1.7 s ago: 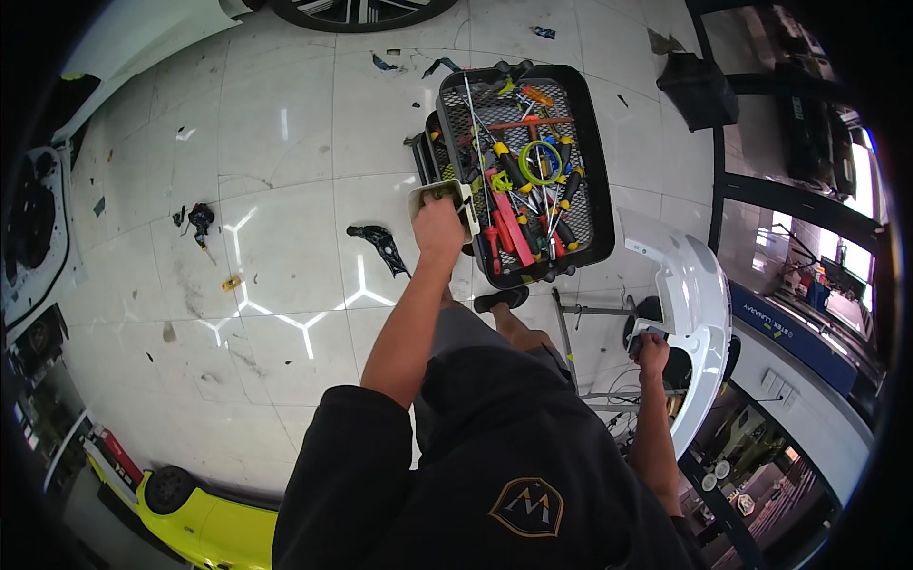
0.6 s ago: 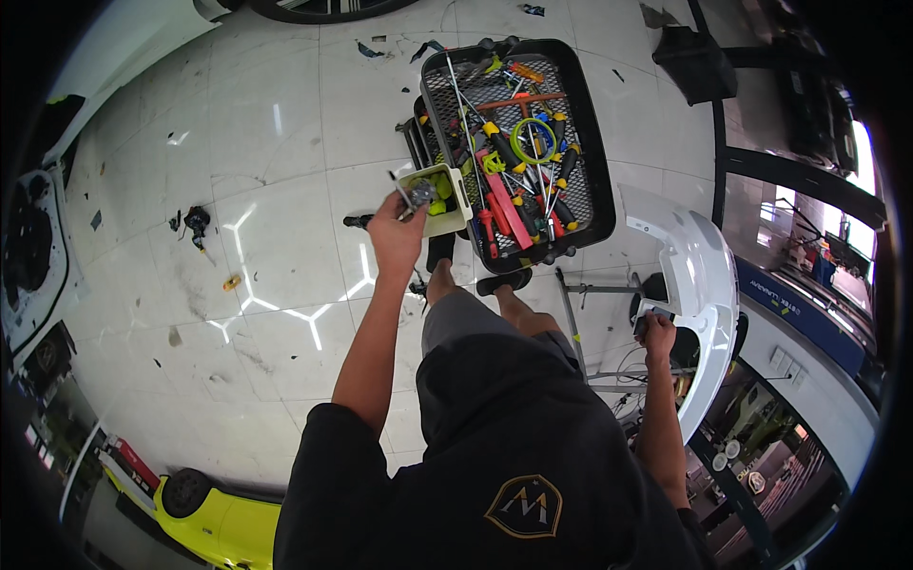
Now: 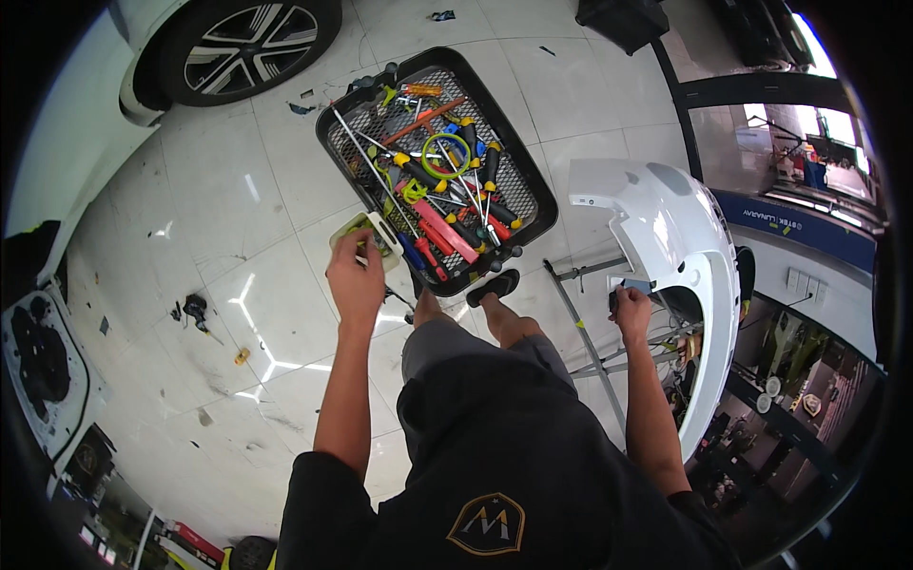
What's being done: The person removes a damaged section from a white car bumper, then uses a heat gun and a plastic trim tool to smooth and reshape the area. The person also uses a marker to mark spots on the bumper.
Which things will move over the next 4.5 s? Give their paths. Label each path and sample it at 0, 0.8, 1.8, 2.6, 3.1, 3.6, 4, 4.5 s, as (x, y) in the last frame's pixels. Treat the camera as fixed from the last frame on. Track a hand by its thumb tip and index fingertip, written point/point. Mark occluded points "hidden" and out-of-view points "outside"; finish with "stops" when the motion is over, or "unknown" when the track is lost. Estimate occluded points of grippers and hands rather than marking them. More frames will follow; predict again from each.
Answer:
thin metal cutter blade: hidden hidden (590, 292) (616, 280) hidden hidden hidden hidden
left hand: (373, 244)/(371, 233) (509, 279)/(503, 265) (586, 264)/(592, 275) (584, 263)/(593, 268) (595, 269)/(597, 272) (589, 261)/(592, 270) (604, 287)/(589, 275) (602, 287)/(598, 274)
right hand: (619, 286)/(615, 300) (594, 281)/(604, 295) (596, 279)/(596, 298) (609, 292)/(613, 306) (606, 288)/(603, 302) (609, 290)/(614, 302) (618, 292)/(607, 306) (613, 289)/(603, 304)

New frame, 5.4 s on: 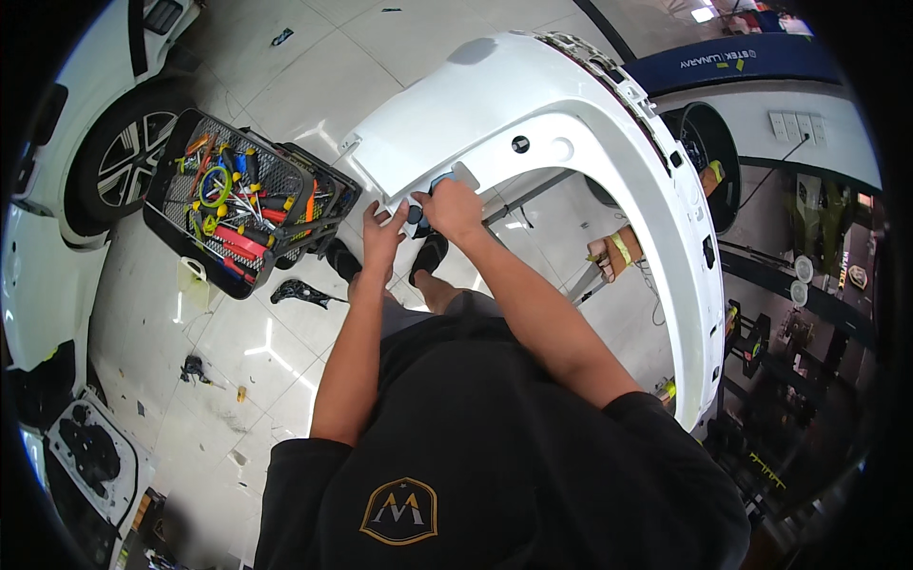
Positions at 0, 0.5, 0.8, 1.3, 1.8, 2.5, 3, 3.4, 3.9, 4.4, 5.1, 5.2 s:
blue and black film scrap: (441, 182) (447, 188) (450, 193) (436, 213) (440, 211) (451, 212) (439, 221) stops
left hand: (402, 202)/(385, 203) (409, 192)/(400, 193) (412, 192)/(404, 191) (414, 194)/(397, 189) (409, 191)/(400, 188) (408, 192)/(396, 186) (404, 191)/(390, 188) (408, 193)/(393, 187) (408, 193)/(393, 188) (412, 190)/(401, 191) stops
right hand: (414, 197)/(436, 205) (429, 199)/(438, 220) (445, 193)/(450, 222) (442, 179)/(450, 200) (448, 184)/(449, 203) (462, 236)/(467, 252) (456, 198)/(461, 222) (477, 203)/(469, 223) (462, 204)/(471, 213) (467, 202)/(476, 211) (474, 191)/(475, 211) (470, 193)/(473, 211)

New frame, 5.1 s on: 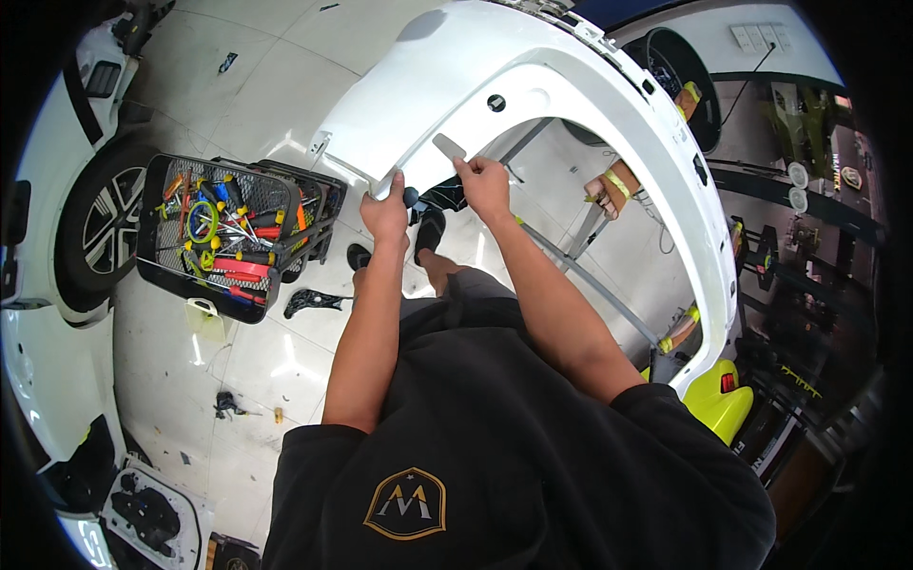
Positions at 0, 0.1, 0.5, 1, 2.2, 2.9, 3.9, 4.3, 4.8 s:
blue and black film scrap: (444, 195) (439, 199) (425, 203) (424, 201) (471, 316) hidden hidden hidden hidden
left hand: (399, 173)/(389, 179) (397, 174)/(387, 178) (387, 180)/(374, 177) (390, 177)/(379, 174) (399, 181)/(399, 185) (392, 213)/(392, 205) (416, 231)/(404, 218) (408, 222)/(410, 224) (408, 221)/(407, 222)
right hand: (460, 159)/(466, 178) (457, 162)/(464, 179) (449, 179)/(443, 192) (464, 191)/(458, 210) (489, 305)/(487, 299) (413, 202)/(425, 193) (425, 220)/(418, 210) stops

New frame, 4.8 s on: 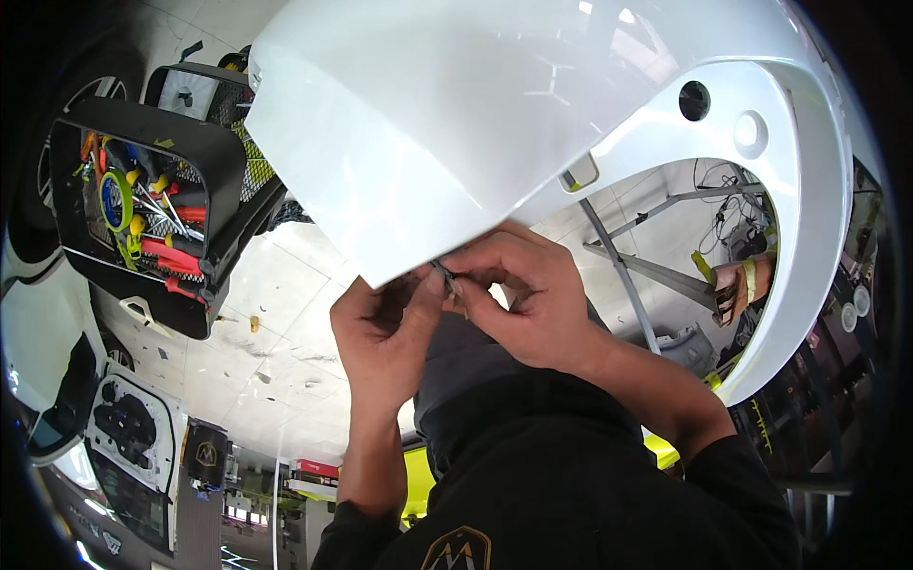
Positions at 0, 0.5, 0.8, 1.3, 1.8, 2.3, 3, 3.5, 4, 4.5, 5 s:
thin metal cutter blade: (442, 271) hidden hidden hidden hidden hidden hidden hidden hidden (429, 260) (417, 266)
left hand: (433, 277)/(431, 269) (435, 282)/(437, 271) (433, 288)/(431, 266) (447, 282)/(431, 254) (426, 298)/(365, 248) (429, 315)/(374, 259) (424, 292)/(413, 264) (422, 288)/(408, 264) (420, 281)/(405, 260) (414, 265)/(405, 264) (413, 273)/(397, 265)
right hand: (458, 286)/(453, 268) (469, 285)/(456, 267) (464, 288)/(459, 266) (478, 270)/(467, 241) (474, 286)/(474, 244) (472, 300)/(447, 250) (474, 246)/(460, 243) (460, 247)/(446, 241) (454, 259)/(442, 235) (435, 253)/(430, 249) (430, 256)/(417, 252)

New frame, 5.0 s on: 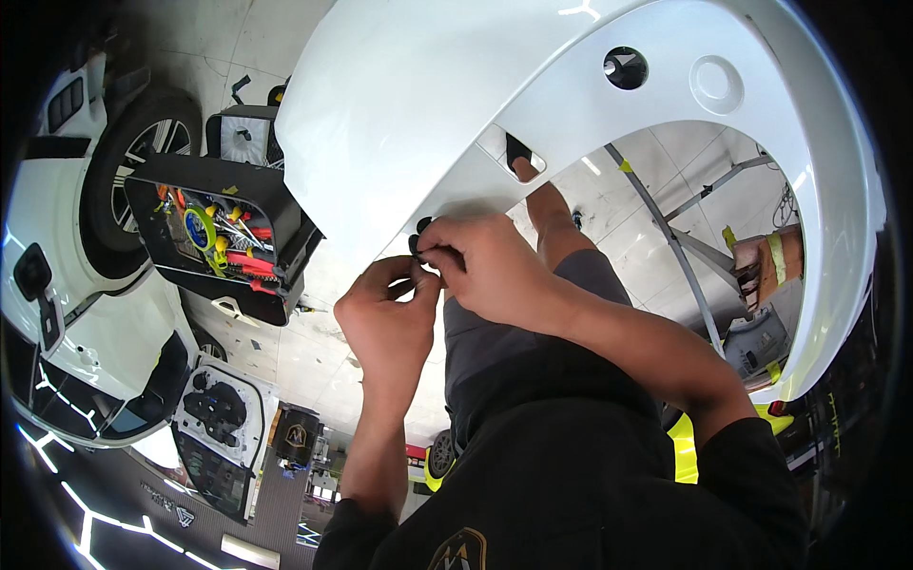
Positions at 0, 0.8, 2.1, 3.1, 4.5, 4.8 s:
thin metal cutter blade: (424, 262) (438, 257) (427, 249) (427, 240) (428, 235) (440, 233)
left hand: (422, 268)/(413, 262) (431, 270)/(425, 256) (401, 246)/(405, 232) (426, 247)/(434, 243) (429, 238)/(425, 237) (434, 237)/(432, 238)
right hand: (433, 254)/(423, 251) (444, 249)/(440, 248) (441, 237)/(437, 239) (439, 235)/(435, 233) (442, 240)/(439, 232) (447, 233)/(438, 227)

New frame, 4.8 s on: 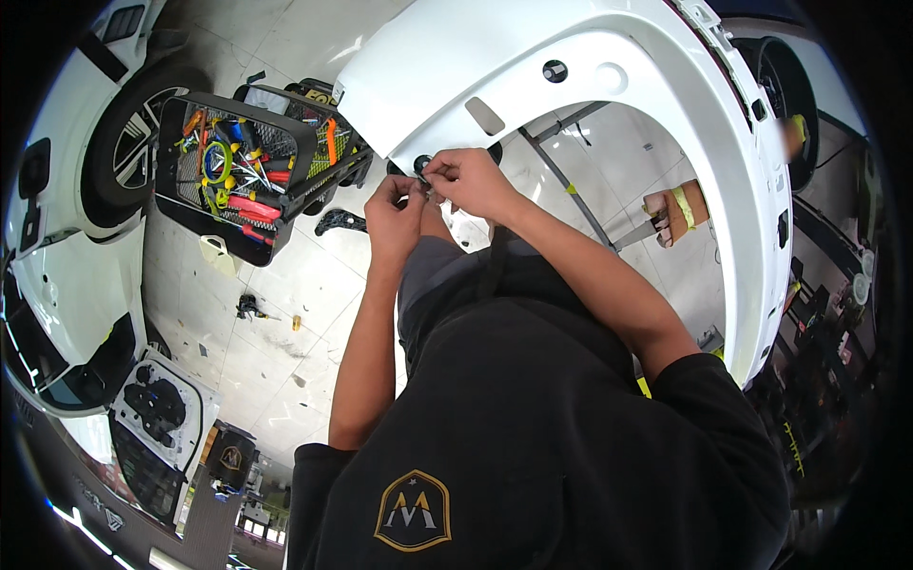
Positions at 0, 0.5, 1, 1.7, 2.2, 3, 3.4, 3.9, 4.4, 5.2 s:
left hand: (420, 183)/(417, 187) (425, 180)/(423, 176) (419, 181)/(417, 179) (414, 187)/(410, 181) (407, 174)/(402, 169) (412, 189)/(408, 185) (408, 182)/(413, 183) (388, 184)/(402, 182) (412, 186)/(410, 180) (408, 183)/(417, 183)

